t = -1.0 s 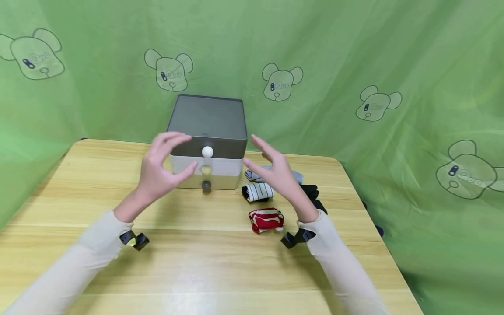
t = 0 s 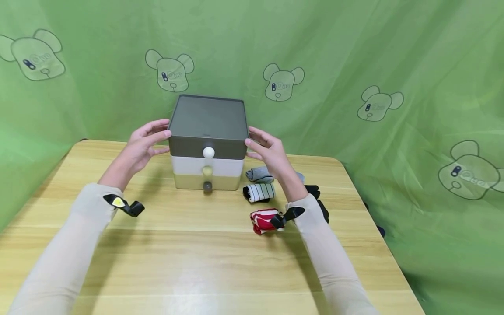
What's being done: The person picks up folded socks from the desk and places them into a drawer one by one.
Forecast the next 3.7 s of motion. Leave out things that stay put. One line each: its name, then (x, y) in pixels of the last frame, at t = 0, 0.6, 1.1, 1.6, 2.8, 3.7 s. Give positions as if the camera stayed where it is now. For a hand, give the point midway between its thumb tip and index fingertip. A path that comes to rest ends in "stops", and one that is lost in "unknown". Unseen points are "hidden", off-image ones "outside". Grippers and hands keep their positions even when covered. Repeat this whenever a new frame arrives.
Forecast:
small three-drawer cabinet: (209, 132) (201, 131) stops
dark gray drawer with white knob: (208, 148) (200, 147) (198, 147) (198, 148) (198, 150) (196, 169)
white drawer with yellow knob: (208, 167) (200, 163) (198, 163) (186, 162) (186, 162) hidden
left hand: (184, 128) (176, 127) (175, 125) (178, 117) stops
right hand: (261, 134) (253, 134) (251, 133) (248, 138) (211, 154) (208, 187)

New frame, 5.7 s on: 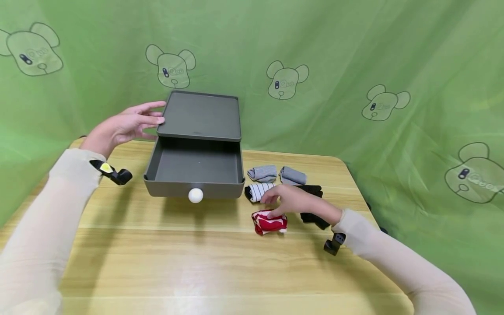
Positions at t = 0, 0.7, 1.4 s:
red and white striped sock: (270, 222) (270, 227) (274, 212)
right hand: (276, 210) (275, 222) (280, 203)

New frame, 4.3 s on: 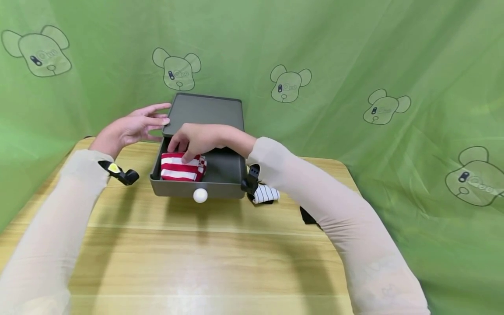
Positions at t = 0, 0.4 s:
right hand: (189, 158) (197, 149)

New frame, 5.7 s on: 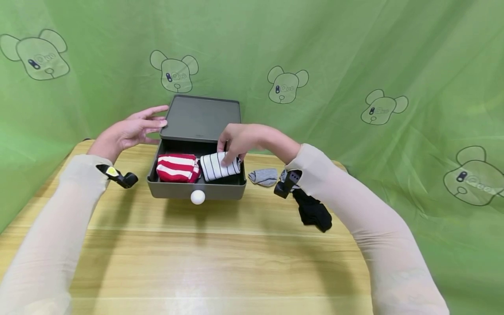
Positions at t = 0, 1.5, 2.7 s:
right hand: (235, 162) (233, 159) (205, 213)

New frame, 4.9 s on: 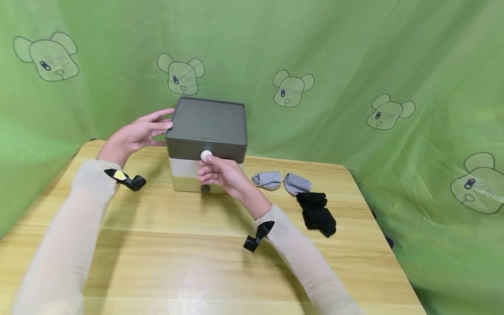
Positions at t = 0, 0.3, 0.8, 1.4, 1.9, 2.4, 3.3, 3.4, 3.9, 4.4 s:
white drawer with yellow knob: (191, 169) (191, 169) (191, 169) (202, 168) (203, 172) (205, 176) (204, 187) stops
right hand: (215, 162) (219, 171) (219, 177) (216, 176) (214, 184) (213, 194) (212, 216) (212, 217) (211, 230) (253, 176)

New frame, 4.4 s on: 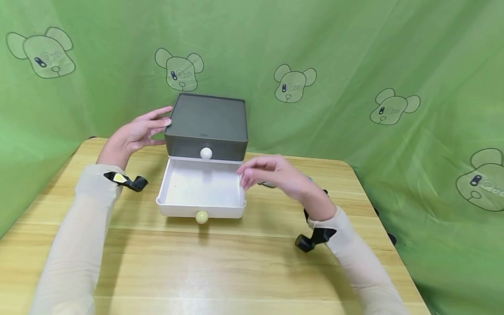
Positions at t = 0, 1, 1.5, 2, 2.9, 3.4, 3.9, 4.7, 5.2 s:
folded gray sock: (269, 185) (269, 185) (268, 180) (268, 186) (254, 175) (209, 179) (188, 186) stops
right hand: (254, 174) (281, 169) (280, 175) (280, 181) (264, 169) (224, 173) (202, 178) stops

